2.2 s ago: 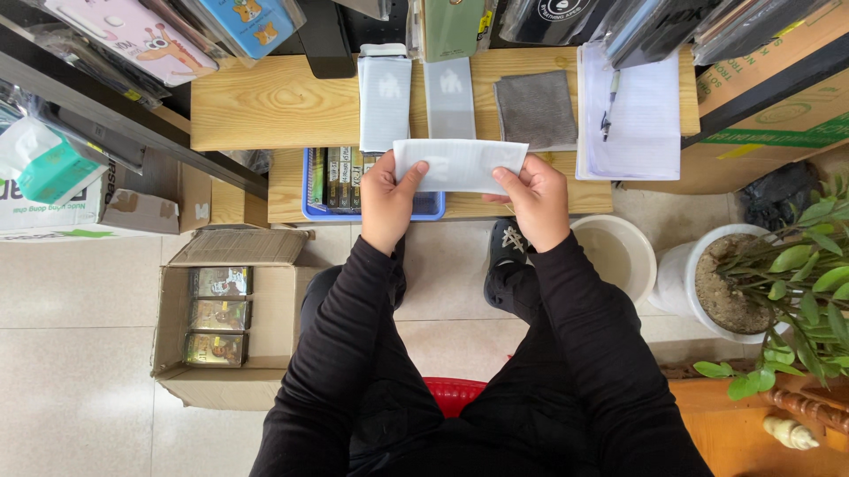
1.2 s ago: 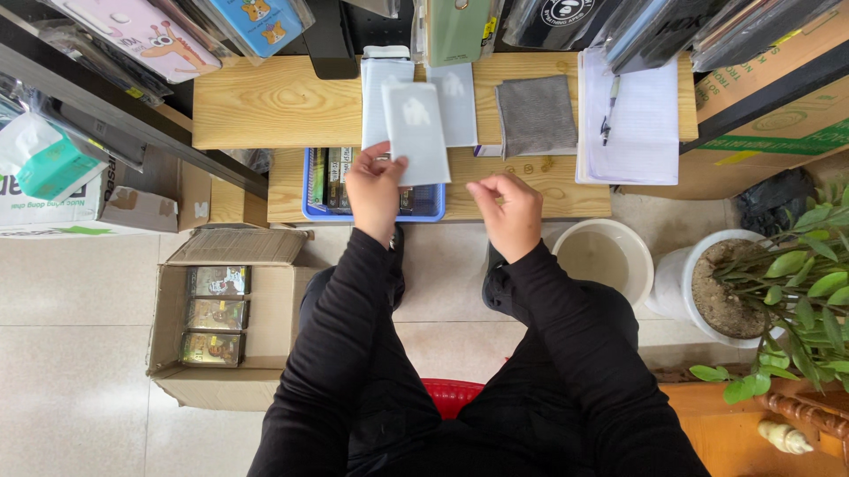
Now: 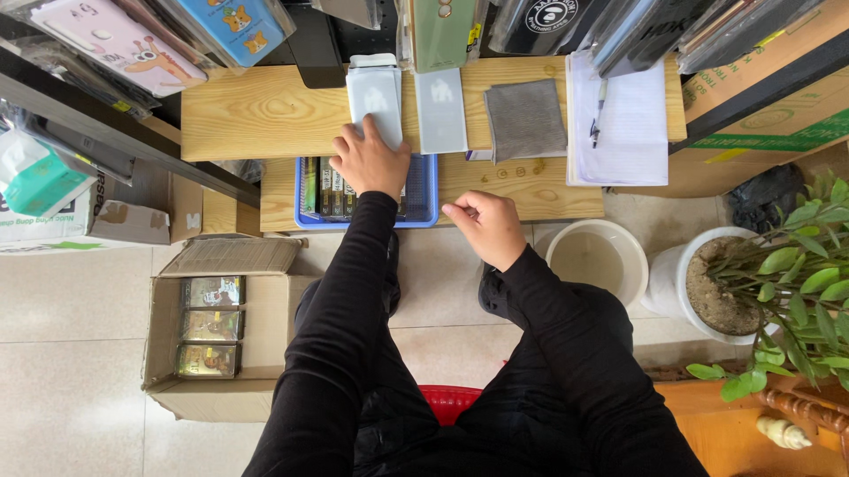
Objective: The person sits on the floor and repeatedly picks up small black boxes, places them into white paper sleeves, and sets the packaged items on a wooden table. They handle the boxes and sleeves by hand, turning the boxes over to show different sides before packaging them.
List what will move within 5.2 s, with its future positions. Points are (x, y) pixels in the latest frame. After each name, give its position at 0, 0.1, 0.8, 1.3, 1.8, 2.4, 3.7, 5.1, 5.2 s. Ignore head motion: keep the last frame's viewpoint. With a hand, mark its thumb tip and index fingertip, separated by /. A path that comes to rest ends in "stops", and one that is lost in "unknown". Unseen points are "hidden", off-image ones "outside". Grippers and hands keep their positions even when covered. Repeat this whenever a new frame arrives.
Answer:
white paper sleeve: (440, 110) (440, 110) (440, 110) (440, 110) (440, 110) (442, 110) (419, 226) (423, 218) (433, 228)
black screen protector with gorilla logo: hidden hidden hidden hidden hidden hidden hidden (419, 143) (435, 154)
left hand: (403, 154)/(371, 126) (402, 153)/(369, 125) (406, 132)/(373, 105) (403, 142)/(370, 108) (424, 134)/(395, 110) (439, 148)/(445, 165) (379, 183)/(454, 185) (394, 185)/(456, 195) (420, 192)/(460, 201)
right hand: (450, 213)/(453, 218) (449, 213)/(452, 218) (447, 217)/(448, 220) (447, 220)/(447, 221) (449, 217)/(448, 218) (475, 191)/(475, 197) (418, 263)/(426, 290) (450, 254)/(447, 247) (480, 228)/(468, 206)

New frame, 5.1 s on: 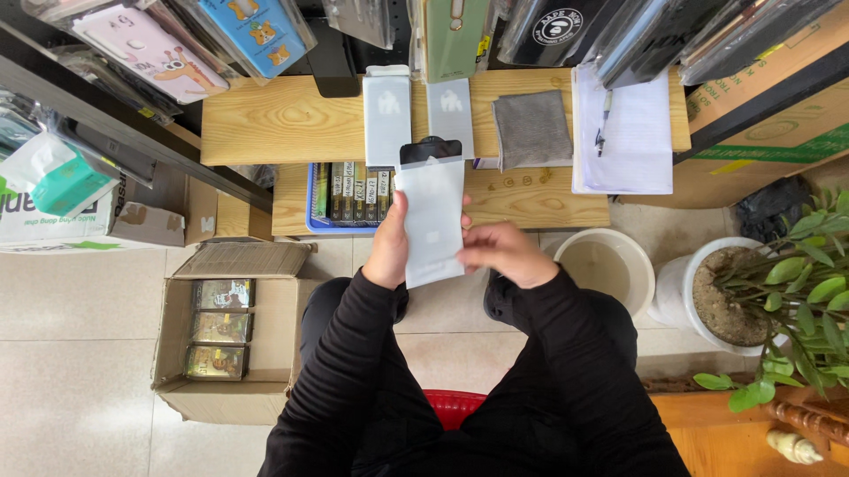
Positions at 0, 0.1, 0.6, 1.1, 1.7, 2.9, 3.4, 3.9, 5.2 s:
white paper sleeve: (434, 221) (442, 232) (498, 291) (505, 304) (481, 325) (462, 310) (457, 311) (415, 241) (423, 242)
black screen protector with gorilla logo: (431, 151) (446, 162) (526, 218) (583, 199) (494, 251) (465, 246) (461, 248) (446, 234) (454, 240)
left hand: (407, 190)/(465, 202) (431, 197)/(469, 208) (478, 244)/(545, 273) (503, 283)/(552, 281) (467, 232)/(530, 254) (439, 212)/(490, 216) (439, 213)/(483, 217) (417, 203)/(463, 205) (434, 205)/(476, 210)
right hand: (458, 259)/(455, 253) (488, 234)/(476, 213) (573, 216)/(515, 177) (652, 172)/(610, 137) (537, 197)/(500, 182) (491, 241)/(489, 189) (489, 239)/(485, 183) (459, 279)/(433, 228) (491, 252)/(480, 190)

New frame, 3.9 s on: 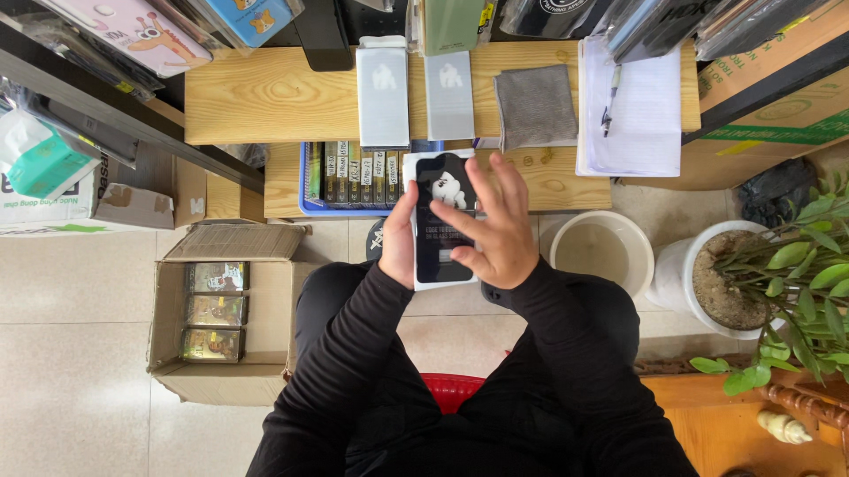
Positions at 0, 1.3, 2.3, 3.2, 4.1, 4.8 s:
white paper sleeve: (411, 225) (420, 227) (439, 194) (430, 187) (385, 206) (360, 202)
black screen protector with gorilla logo: (444, 219) (452, 225) (458, 240) (457, 230) (414, 197) (385, 182)
left hand: (414, 186)/(462, 187) (431, 188)/(475, 193) (439, 202)/(468, 204) (441, 198)/(473, 195) (372, 166)/(434, 156) (329, 155)/(382, 131)
right hand: (458, 267)/(431, 212) (491, 238)/(480, 172) (468, 267)/(443, 215) (486, 228)/(485, 166) (466, 261)/(444, 200) (463, 292)/(432, 234)

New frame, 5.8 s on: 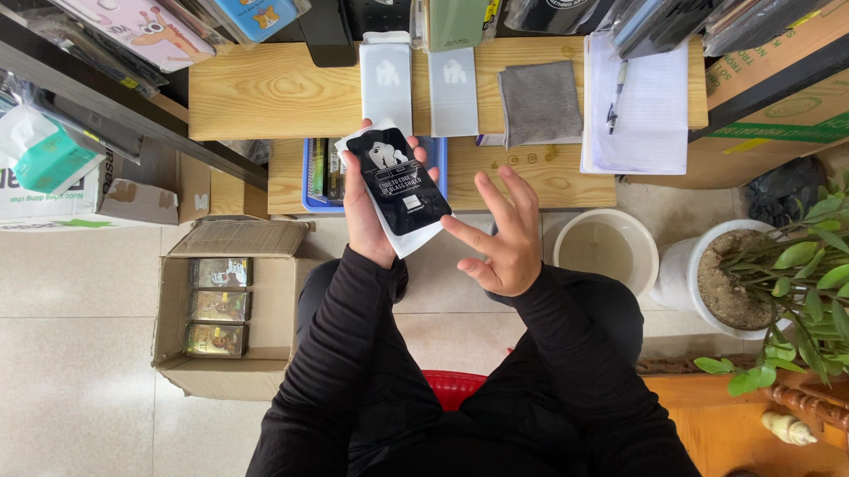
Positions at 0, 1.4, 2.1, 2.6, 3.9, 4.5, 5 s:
white paper sleeve: (381, 215) (441, 225) (406, 211) (410, 159) (402, 154) (434, 179) (469, 193)
black screen protector with gorilla logo: (398, 182) (463, 228) (432, 203) (440, 206) (430, 203) (455, 225) (478, 192)
left hand: (347, 156)/(373, 127) (448, 190)/(465, 155) (407, 171)/(436, 143) (415, 158)/(467, 171) (405, 169)/(438, 173) (441, 196)/(476, 198) (474, 206)/(485, 172)
right hand: (462, 275)/(441, 227) (479, 260)/(450, 214) (449, 290)/(426, 231) (431, 293)/(404, 249) (434, 285)/(406, 238) (498, 224)/(493, 160) (477, 209)/(498, 162)

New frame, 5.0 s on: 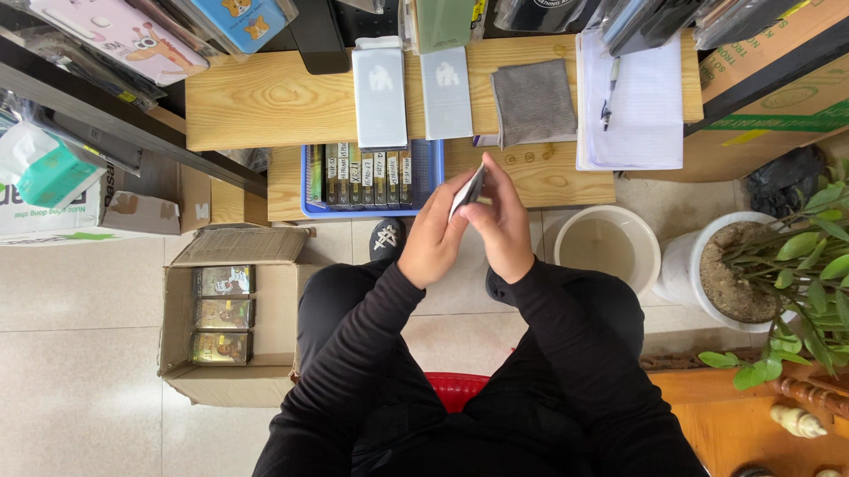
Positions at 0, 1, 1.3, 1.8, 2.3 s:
white paper sleeve: (462, 195) (431, 207) (445, 214) (456, 218) (455, 218)
black screen protector with gorilla logo: (471, 193) (517, 221) (515, 219) (515, 212) (511, 204)
left hand: (467, 208)/(477, 173) (419, 184)/(439, 184) (436, 190)/(452, 190) (454, 199)/(463, 181) (459, 202)/(464, 182)
right hand: (471, 211)/(490, 162) (568, 192)/(505, 158) (565, 182)/(508, 152) (566, 172)/(511, 146) (547, 184)/(518, 149)

